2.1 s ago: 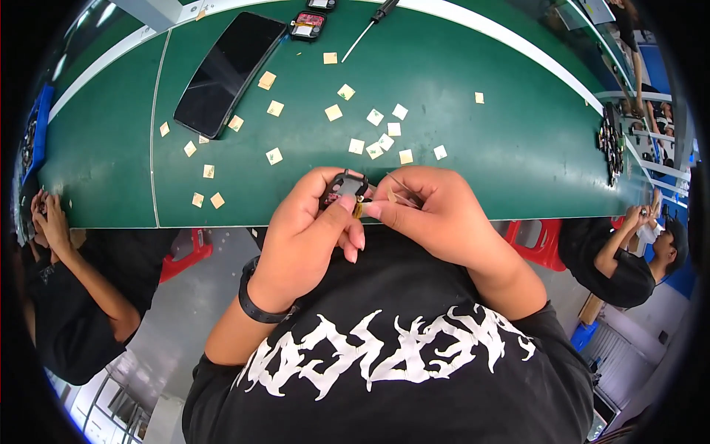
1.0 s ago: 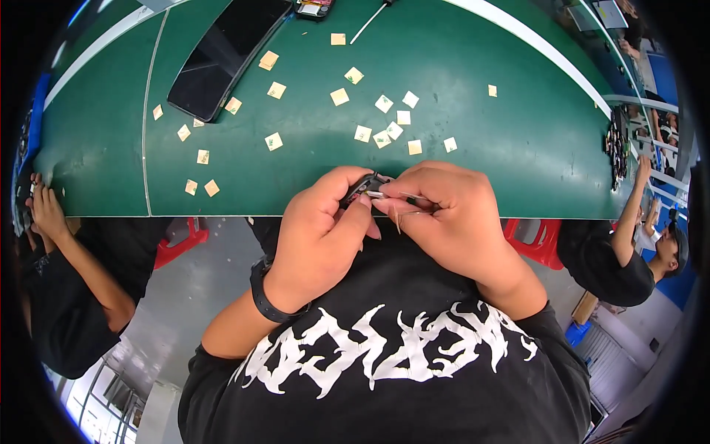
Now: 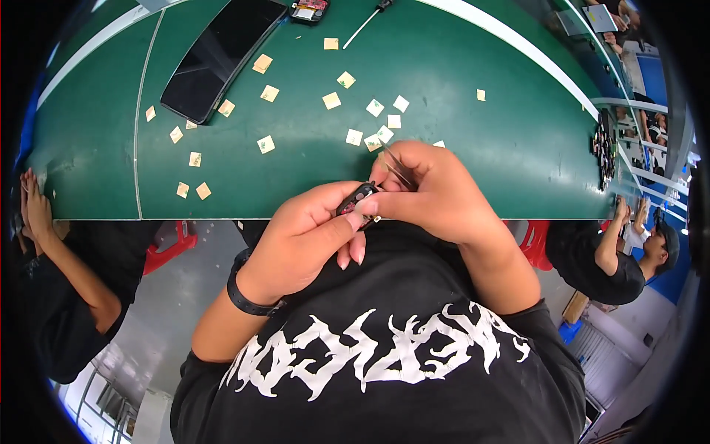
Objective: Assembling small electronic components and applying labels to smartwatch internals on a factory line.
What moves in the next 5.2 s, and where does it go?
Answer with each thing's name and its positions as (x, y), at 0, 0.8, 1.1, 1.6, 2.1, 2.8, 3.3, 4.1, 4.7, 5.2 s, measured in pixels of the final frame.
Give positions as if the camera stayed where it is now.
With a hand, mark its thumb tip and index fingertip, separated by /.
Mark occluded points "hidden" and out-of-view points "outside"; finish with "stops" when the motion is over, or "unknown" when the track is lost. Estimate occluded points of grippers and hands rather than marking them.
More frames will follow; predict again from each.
black smartwatch case with battery: (358, 203) (347, 198) (343, 201) (358, 226) (362, 244) (335, 216) (103, 172) (101, 137) stops
metal tweezers: (399, 172) (389, 251) (401, 235) (420, 230) (429, 249) (419, 231) (414, 220) (408, 207) (403, 194) (404, 187)
bunch of smartwatch cases: (603, 147) (603, 147) (603, 147) (603, 147) (603, 147) (603, 147) (603, 147) (603, 147) (592, 155) (577, 152)
left hand: (356, 213)/(379, 196) (345, 187)/(367, 188) (335, 187)/(359, 186) (352, 218)/(367, 201) (355, 251)/(372, 213) (316, 223)/(331, 183) (96, 167)/(86, 169) (398, 202)/(396, 197) (398, 190)/(396, 182) (397, 191)/(393, 183)
right hand: (369, 208)/(376, 189) (387, 231)/(364, 200) (378, 232)/(356, 192) (376, 257)/(362, 197) (374, 272)/(369, 217) (386, 243)/(383, 197) (541, 159)/(520, 145) (596, 137)/(601, 132) (597, 136)/(603, 144) (576, 135)/(587, 130)

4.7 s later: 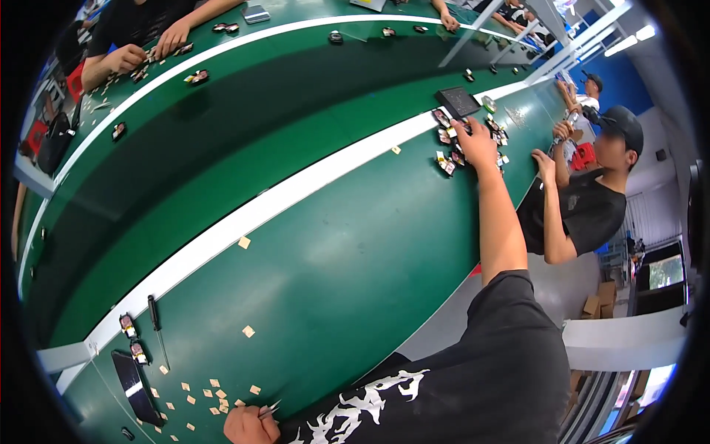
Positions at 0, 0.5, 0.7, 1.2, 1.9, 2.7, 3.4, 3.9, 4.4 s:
metal tweezers: (268, 411) (270, 403) (270, 399) (297, 398) (341, 393) (350, 403) (361, 398) (338, 403) (324, 407)
bunch of smartwatch cases: (466, 147) (432, 188) (385, 228) (274, 342) (271, 337) (277, 327) (291, 312) (275, 322) (259, 341)
left hand: (264, 411)/(259, 408) (266, 409)/(261, 406) (264, 404)/(259, 408) (276, 414)/(269, 414) (316, 382)/(305, 391) (329, 391)/(306, 402) (336, 383)/(325, 385) (305, 391)/(302, 395) (300, 396)/(287, 401)
right hand: (454, 125)/(470, 118) (415, 178)/(427, 152) (368, 231)/(377, 197) (425, 204)/(437, 178) (477, 137)/(476, 127) (314, 228)/(326, 209) (384, 121)/(389, 106) (266, 270)/(238, 243) (228, 323)/(203, 310)

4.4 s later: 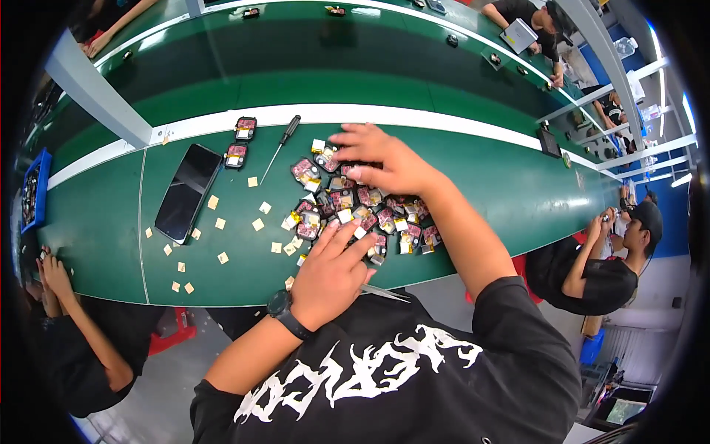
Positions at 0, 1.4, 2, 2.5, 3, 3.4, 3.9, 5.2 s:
metal tweezers: (385, 293) (329, 271) (284, 272) (289, 282) (296, 274) (300, 280) (307, 286) (325, 281)
black smartwatch case with battery: hidden (270, 248) (271, 282) (279, 285) (275, 285) (279, 285) (282, 286) (285, 288)
left hand: (368, 274)/(353, 273) (288, 252)/(281, 236) (283, 289)/(274, 258) (290, 291)/(278, 271) (289, 289)/(279, 268) (292, 291)/(283, 269) (295, 296)/(287, 267) (288, 293)/(286, 284)
right hand: (357, 173)/(340, 153) (336, 281)/(338, 276) (299, 281)/(314, 282) (305, 289)/(318, 290) (314, 283)/(309, 272) (318, 287)/(312, 278) (306, 298)/(307, 283) (306, 296)/(307, 288)

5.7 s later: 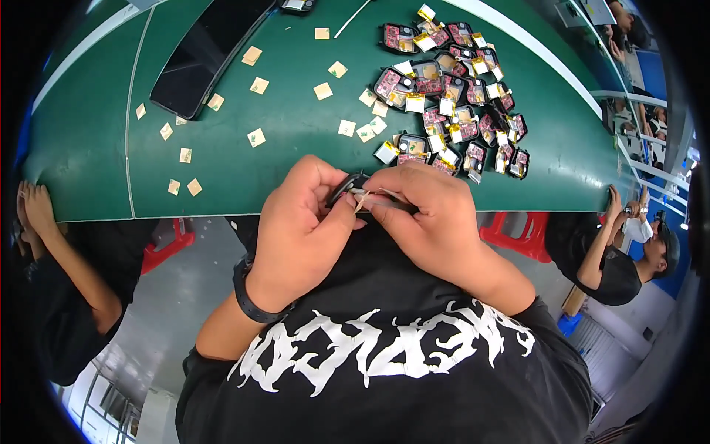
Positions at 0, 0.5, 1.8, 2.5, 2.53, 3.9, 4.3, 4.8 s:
metal tweezers: (394, 201) (407, 161) hidden hidden hidden (353, 172) stops
black smartwatch case with battery: (348, 190) (348, 193) (177, 164) (94, 150) (95, 150) hidden hidden hidden
black smartwatch case with battery: (518, 163) (518, 163) (518, 165) (523, 165) (525, 167) (324, 170) (317, 170) (318, 170)
left hand: (350, 200)/(349, 184) (348, 207)/(346, 191) (180, 171)/(172, 153) (102, 145)/(80, 140) (117, 141)/(93, 133) (322, 183)/(317, 153) (319, 181)/(317, 155) (320, 184)/(317, 163)
right hand: (373, 203)/(375, 189) (361, 188)/(375, 175) (517, 184)/(536, 164) (520, 182)/(532, 163) (522, 187)/(534, 166) (366, 185)/(385, 187) (362, 185)/(378, 182) (367, 184)/(382, 188)

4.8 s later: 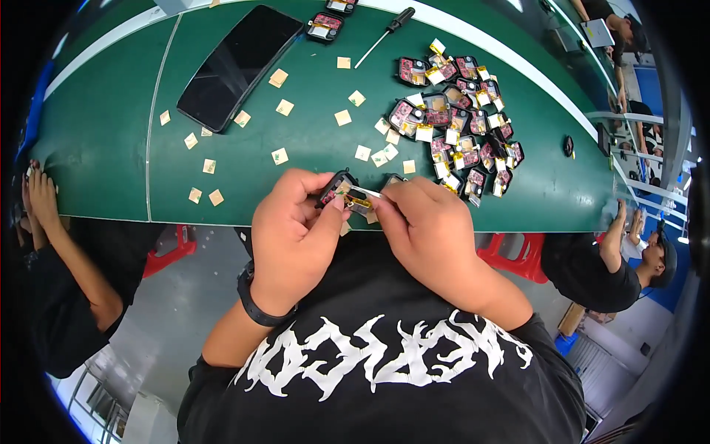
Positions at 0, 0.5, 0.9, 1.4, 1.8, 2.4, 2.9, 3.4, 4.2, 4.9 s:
metal tweezers: (366, 192) (363, 195) (378, 210) (353, 212) (366, 202) (394, 200) (397, 201) (390, 173) (400, 205) (418, 222)
black smartwatch case with battery: (335, 190) (332, 194) (328, 194) (329, 194) (332, 190) (334, 191) (334, 192) (323, 194) (344, 219) (358, 240)
left hand: (336, 202)/(334, 183) (334, 201)/(332, 188) (329, 199)/(325, 185) (338, 200)/(333, 186) (336, 200)/(332, 181) (335, 202)/(335, 182) (337, 208)/(340, 183) (332, 207)/(331, 179) (345, 231)/(346, 207) (339, 259)/(366, 203)
right hand: (378, 205)/(391, 208) (374, 205)/(385, 204) (360, 224)/(362, 193) (378, 208)/(352, 189) (388, 203)/(363, 180) (368, 204)/(367, 193) (362, 203)/(359, 194) (345, 190)/(352, 187) (357, 221)/(380, 223) (370, 243)/(375, 224)

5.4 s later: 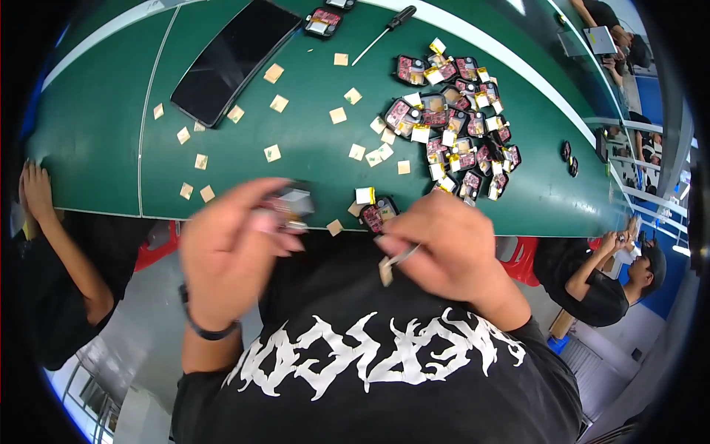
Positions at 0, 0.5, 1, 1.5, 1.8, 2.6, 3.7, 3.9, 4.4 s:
metal tweezers: (402, 255) (401, 211) (399, 168) (399, 183) (371, 173) (405, 191) (387, 171) (395, 169) (393, 161)
black smartwatch case with battery: (285, 205) (98, 165) (84, 184) hidden hidden hidden hidden hidden hidden
black smartwatch case with battery: (402, 117) (405, 117) (366, 152) (336, 176) (336, 177) (329, 172) (328, 169) (332, 174) (340, 182)
left hand: (255, 211)/(267, 178) (88, 158)/(75, 161) (293, 179)/(283, 134) (335, 184)/(340, 152) (336, 184)/(337, 155) (324, 177)/(325, 155) (327, 182)/(326, 164) (324, 187)/(322, 167) (326, 183)/(340, 166)
right hand: (394, 237)/(396, 225) (402, 145)/(422, 112) (369, 177)/(378, 128) (371, 183)/(421, 200) (370, 190)/(399, 190) (370, 194)/(378, 186) (345, 180)/(346, 179) (345, 177)/(352, 167) (348, 184)/(369, 184)

